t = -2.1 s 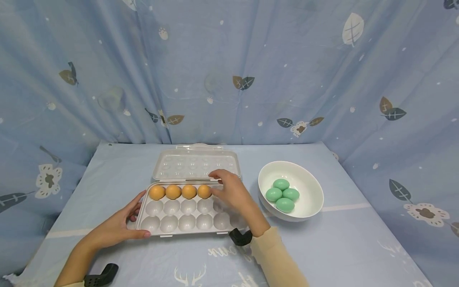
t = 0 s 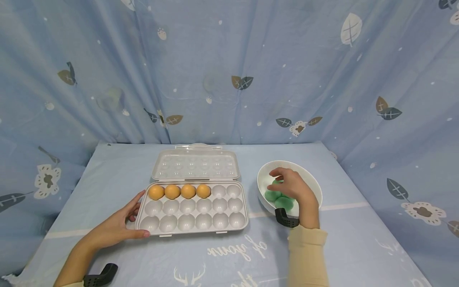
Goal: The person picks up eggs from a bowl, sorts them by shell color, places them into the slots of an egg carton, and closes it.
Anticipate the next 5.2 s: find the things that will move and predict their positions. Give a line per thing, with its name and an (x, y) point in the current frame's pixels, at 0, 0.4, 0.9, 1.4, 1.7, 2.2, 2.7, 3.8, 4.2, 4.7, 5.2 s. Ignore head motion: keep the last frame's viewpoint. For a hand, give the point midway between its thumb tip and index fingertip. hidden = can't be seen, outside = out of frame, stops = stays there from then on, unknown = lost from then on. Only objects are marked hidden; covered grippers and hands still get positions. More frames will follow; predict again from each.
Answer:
green egg: (272, 195) (271, 193) (267, 192) (264, 181) (262, 175) (249, 174) (228, 177) (176, 192) (161, 199) (153, 207) (153, 207)
right hand: (267, 181) (270, 192) (265, 197) (261, 185) (259, 179) (245, 177) (225, 179) (172, 195) (157, 201) (150, 207) (150, 208)

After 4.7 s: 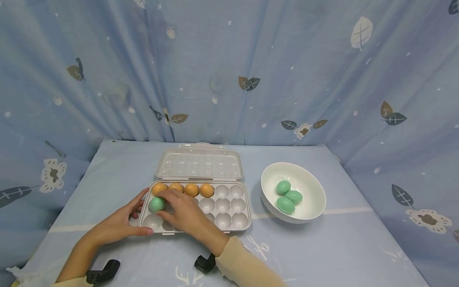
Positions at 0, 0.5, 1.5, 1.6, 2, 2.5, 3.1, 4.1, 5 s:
green egg: (283, 187) (283, 187) (283, 187) (283, 187) (283, 187) (283, 187) hidden (273, 190) (263, 172)
right hand: (153, 205) (153, 206) (177, 184) (183, 180) (210, 168) (243, 163) (265, 174) (271, 192) (257, 174)

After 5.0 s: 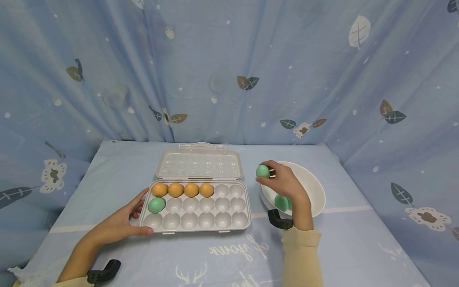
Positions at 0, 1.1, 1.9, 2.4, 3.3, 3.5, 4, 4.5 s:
green egg: (263, 171) (203, 180) (174, 202) stops
right hand: (256, 173) (197, 182) (168, 202) (169, 206) (212, 164) (234, 158) (277, 173) (288, 186)

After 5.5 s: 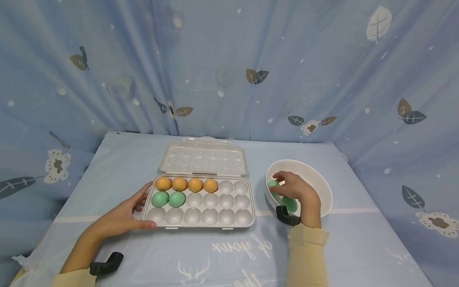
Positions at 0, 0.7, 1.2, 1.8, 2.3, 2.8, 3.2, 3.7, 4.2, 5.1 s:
green egg: (273, 187) (273, 183) (272, 173) (243, 172) (210, 188) (196, 201) stops
right hand: (269, 184) (268, 185) (267, 174) (238, 175) (206, 190) (193, 203) (191, 202) (191, 201) (227, 178) (275, 179)

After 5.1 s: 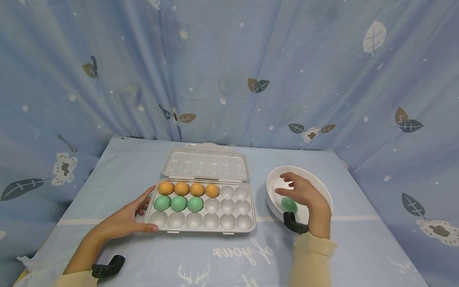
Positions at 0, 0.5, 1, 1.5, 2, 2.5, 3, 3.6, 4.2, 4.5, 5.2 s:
green egg: (289, 205) (289, 205) (283, 203) (275, 197) (273, 184) (254, 177) (224, 191) (211, 200) stops
right hand: (276, 184) (284, 192) (279, 199) (271, 196) (269, 182) (249, 177) (219, 193) (204, 203) (206, 206) (212, 193) (231, 154)

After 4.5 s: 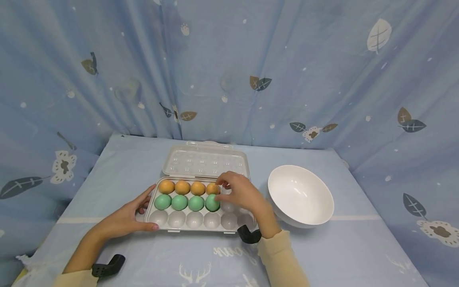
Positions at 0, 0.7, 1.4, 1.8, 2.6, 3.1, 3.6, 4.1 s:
translucent egg carton lid: (206, 163) (206, 163) (207, 163) (207, 155) (207, 158) (203, 189) (200, 200) (204, 200)
left hand: (155, 205) (155, 204) (155, 205) (155, 204) (154, 204) (156, 205) (152, 204) (176, 207)
right hand: (213, 192) (232, 153) (241, 156) (245, 142) (253, 150) (239, 193) (217, 214) (215, 215)

